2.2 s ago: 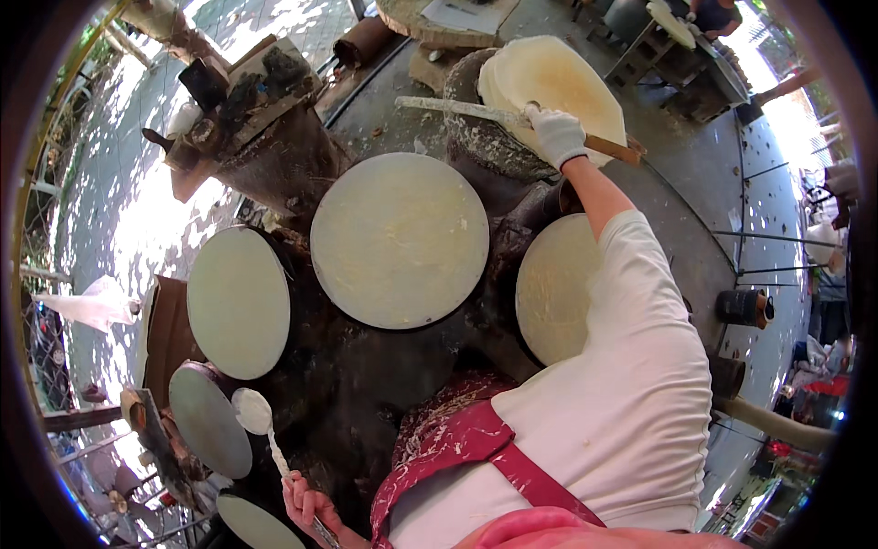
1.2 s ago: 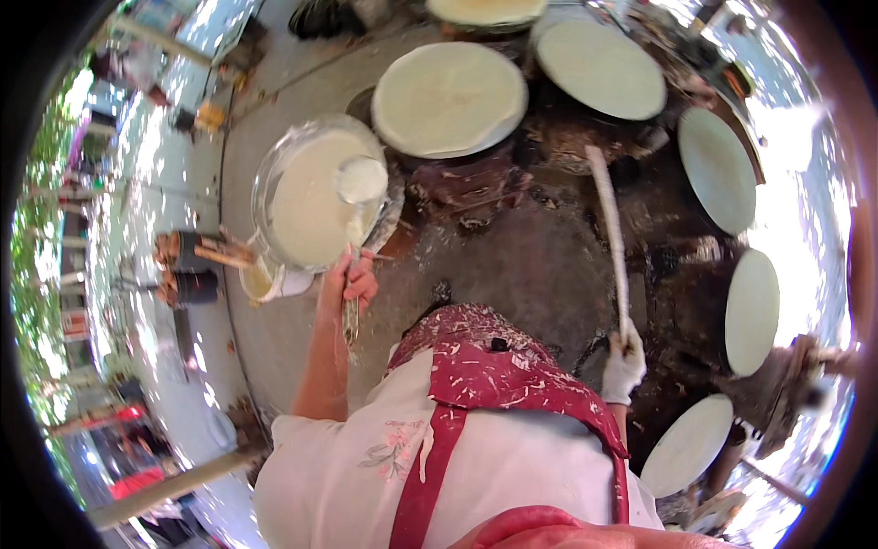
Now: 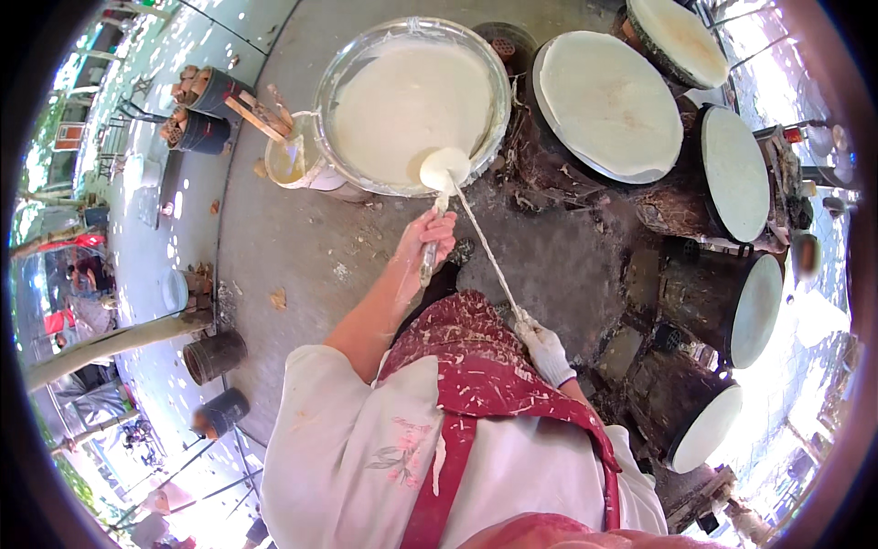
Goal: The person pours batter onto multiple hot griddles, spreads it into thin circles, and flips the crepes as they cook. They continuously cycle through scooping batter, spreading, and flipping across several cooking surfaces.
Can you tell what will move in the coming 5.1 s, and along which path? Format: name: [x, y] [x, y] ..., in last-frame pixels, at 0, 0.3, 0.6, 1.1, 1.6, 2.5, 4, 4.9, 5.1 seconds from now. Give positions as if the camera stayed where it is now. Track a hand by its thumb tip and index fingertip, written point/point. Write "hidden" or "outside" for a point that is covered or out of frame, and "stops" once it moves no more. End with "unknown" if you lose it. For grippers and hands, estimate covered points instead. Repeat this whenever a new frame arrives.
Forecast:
batter-coated metal ladle: [439, 210] [336, 121] [351, 74] [419, 99] [399, 174] [546, 96] [611, 37] [545, 114] [538, 138]
long wooden spreader stick: [499, 274] [531, 229] [613, 197] [609, 161] [612, 179] outside [657, 135] [647, 122] [669, 113]
thin round crepe: [609, 104] [609, 104] [609, 104] [609, 104] [596, 106] [649, 5] [676, 46] stops
left hand: [436, 205]/[450, 213] [321, 152]/[355, 166] [345, 65]/[367, 71] [388, 110]/[412, 112] [375, 201]/[408, 195] [538, 122]/[562, 117] [613, 67]/[603, 56] [561, 136]/[562, 148] [558, 160]/[559, 173]
right hand: [520, 325]/[520, 313] [563, 322]/[568, 291] [602, 273]/[605, 252] [639, 220]/[644, 200] [644, 172]/[631, 154] outside [663, 169]/[661, 165] [665, 148]/[654, 147] [681, 140]/[672, 135]

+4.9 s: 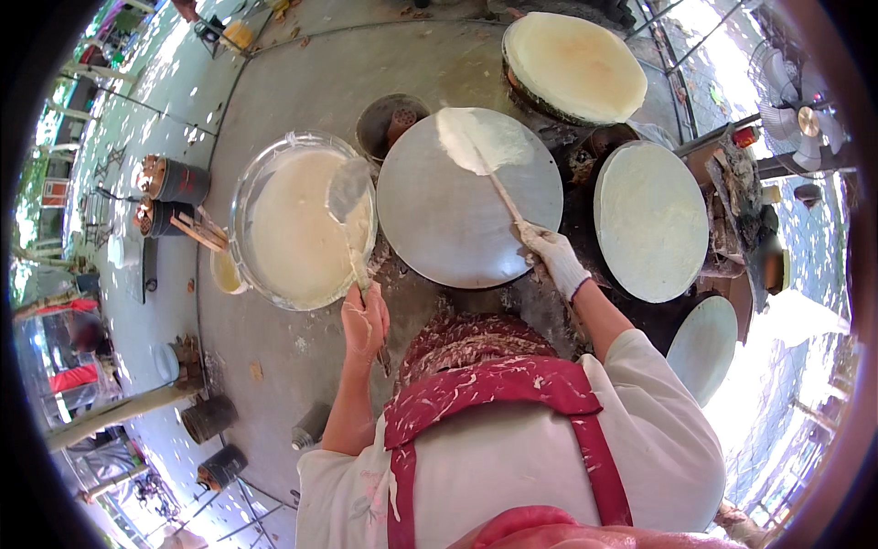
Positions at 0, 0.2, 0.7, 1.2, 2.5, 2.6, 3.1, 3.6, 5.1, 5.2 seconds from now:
batter-coated metal ladle: [358, 265] [358, 286] [368, 308] [374, 328] [384, 298] [319, 291] [295, 365] [332, 381] [409, 278] [411, 265]
long wooden spreader stick: [510, 206] [540, 185] [513, 186] [508, 204] [522, 250] [463, 247] [492, 271] [504, 273] [564, 227] [562, 229]
left hand: [374, 284]/[380, 292] [379, 303]/[383, 313] [391, 325]/[396, 336] [400, 344]/[406, 353] [389, 330]/[388, 330] [346, 324]/[352, 324] [314, 380]/[320, 382] [351, 394]/[359, 394] [424, 292]/[425, 303] [428, 275]/[429, 286]
right hand: [530, 235]/[524, 231] [553, 218]/[548, 209] [545, 211]/[537, 204] [546, 212]/[535, 210] [518, 285]/[512, 285] [466, 284]/[466, 290] [478, 288]/[476, 296] [513, 297]/[517, 301] [577, 256]/[567, 250] [576, 260]/[567, 253]

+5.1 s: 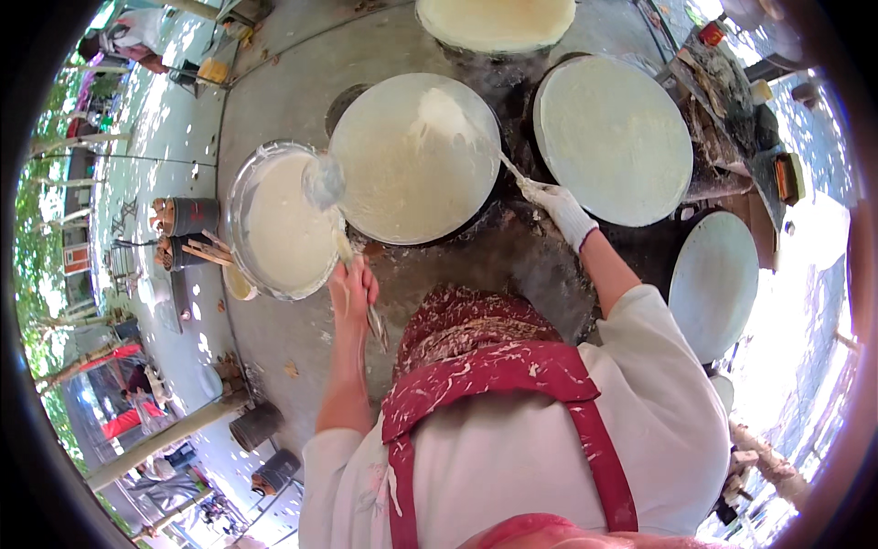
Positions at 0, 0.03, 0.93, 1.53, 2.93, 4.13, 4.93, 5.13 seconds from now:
batter-coated metal ladle: [343, 244] [344, 233] [364, 173] [594, 247] [707, 215] [676, 234] [676, 216] [673, 227]
long wooden spreader stick: [508, 165] [505, 167] [423, 213] [626, 355] [721, 333] [724, 334] [720, 332] [719, 303]
left hand: [358, 254]/[366, 265] [360, 238]/[367, 249] [367, 176]/[375, 175] [574, 246]/[573, 269] [696, 228]/[685, 232] [667, 258]/[658, 267] [663, 237]/[652, 229] [657, 243]/[652, 233]
right hand: [527, 191]/[521, 188] [527, 195]/[521, 191] [432, 252]/[434, 248] [587, 390]/[593, 379] [695, 349]/[693, 345] [717, 354]/[714, 345] [718, 356]/[716, 344] [720, 342]/[715, 331]

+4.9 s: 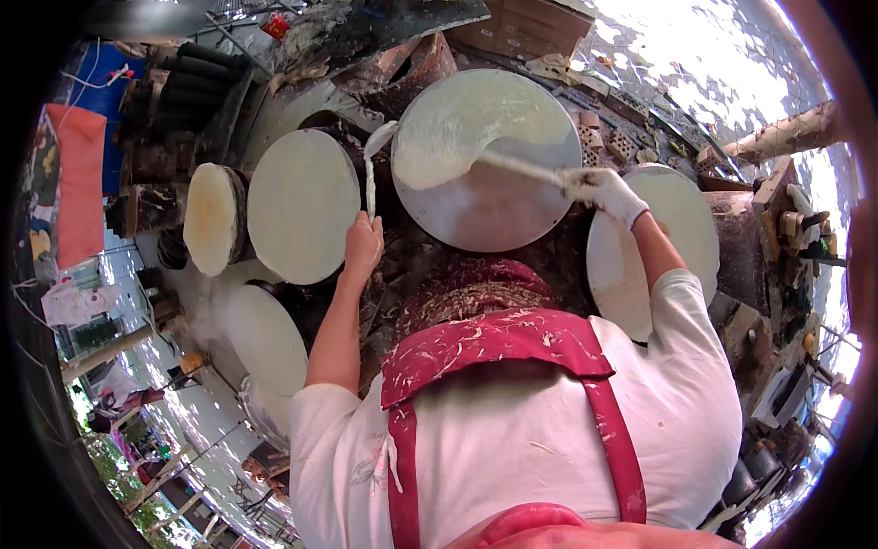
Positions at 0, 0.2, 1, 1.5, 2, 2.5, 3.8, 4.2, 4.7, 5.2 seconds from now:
batter-coated metal ladle: [370, 192] [376, 202] [324, 234] [334, 269] [360, 281] [374, 271] [432, 191] [452, 199] [412, 209] [536, 310]
long wooden spreader stick: [542, 173] [502, 163] [426, 202] [447, 219] [510, 236] [551, 188] [527, 229] [491, 238] [508, 249] [681, 371]
left hand: [378, 219]/[368, 226] [379, 229]/[367, 231] [333, 262]/[334, 269] [343, 296]/[345, 303] [370, 310]/[372, 316] [382, 300]/[383, 306] [440, 206]/[437, 219] [461, 206]/[460, 214] [395, 213]/[386, 222] [500, 302]/[520, 330]
right hand: [568, 191]/[560, 181] [546, 184]/[541, 176] [433, 238]/[437, 242] [465, 258]/[473, 262] [525, 265]/[531, 268] [566, 231]/[578, 215] [539, 275]/[538, 265] [488, 284]/[490, 273] [495, 301]/[495, 289] [646, 372]/[659, 370]

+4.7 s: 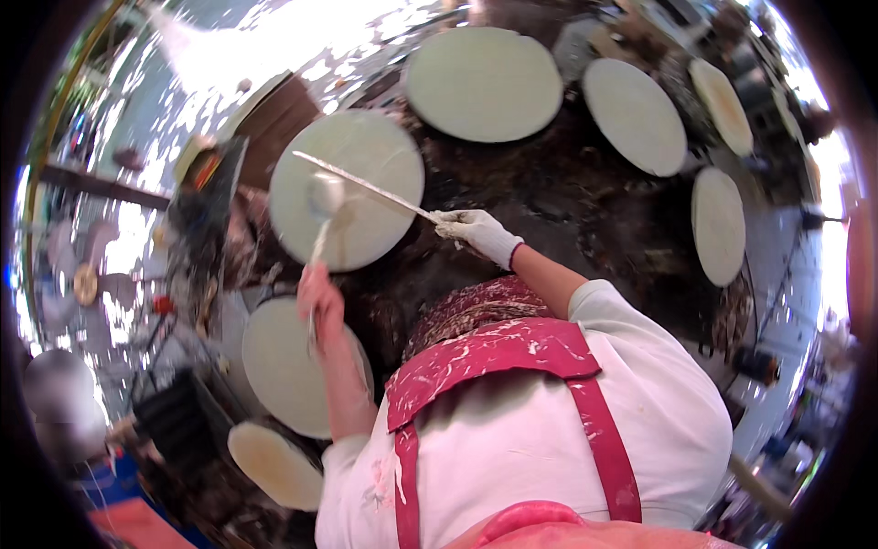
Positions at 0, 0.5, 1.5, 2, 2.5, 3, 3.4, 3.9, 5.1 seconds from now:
batter-coated metal ladle: [318, 250] [417, 168] [422, 104] [635, 122] [702, 153] [677, 122] [660, 119] [684, 135] [627, 130]
long wooden spreader stick: [402, 203] [585, 91] [632, 33] [781, 261] [759, 265] [709, 200] [706, 210] [745, 212] [815, 137]
thin round crepe: [483, 85] [483, 85] [547, 79] [739, 219] [719, 241] [730, 239] [728, 244] [746, 251] [786, 162]
left hand: [316, 266]/[315, 273] [395, 194]/[421, 182] [401, 113]/[418, 114] [619, 120]/[637, 131] [697, 155]/[705, 168] [670, 122]/[678, 135] [650, 118]/[657, 132] [682, 138]/[680, 148] [628, 147]/[627, 146]
right hand: [441, 232]/[436, 232] [572, 122]/[580, 114] [623, 71]/[628, 69] [764, 261]/[767, 258] [741, 282]/[749, 287] [713, 233]/[722, 222] [713, 232]/[719, 228] [742, 252]/[748, 247] [814, 134]/[812, 127]

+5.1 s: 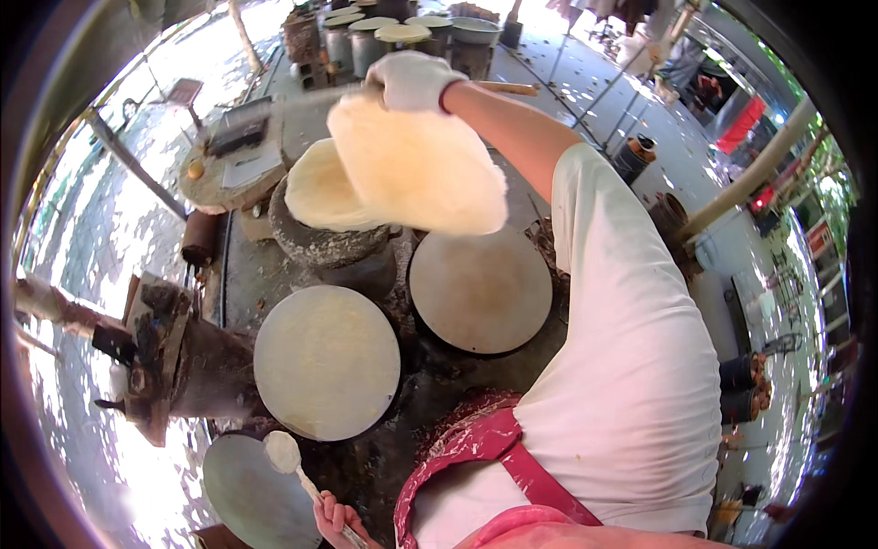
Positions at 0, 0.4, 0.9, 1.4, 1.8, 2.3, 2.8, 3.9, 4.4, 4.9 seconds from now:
batter-coated metal ladle: [309, 487] [335, 531] outside outside [590, 536] [596, 506] [638, 509] [572, 465] [543, 274] [470, 280]
long wooden spreader stick: [398, 88] [367, 105] [362, 154] [352, 367] [498, 511] [564, 498] [600, 477] [562, 334] [566, 262] [536, 282]
thin round crepe: [418, 165] [298, 167] [323, 209] [333, 189] stops
left hand: [325, 498]/[323, 501] outside/[355, 537] outside outside [600, 528]/[604, 524] [598, 504]/[598, 495] [645, 506]/[638, 505] [581, 476]/[593, 468] [547, 279]/[555, 287] [488, 297]/[475, 296]
right hand: [392, 92]/[382, 86] [363, 130]/[366, 127] [363, 176]/[373, 169] [370, 378]/[356, 365] [521, 480]/[504, 485] [569, 481]/[554, 480] [600, 448]/[588, 448] [598, 346]/[589, 341] [592, 294]/[584, 285] [551, 301]/[544, 302]

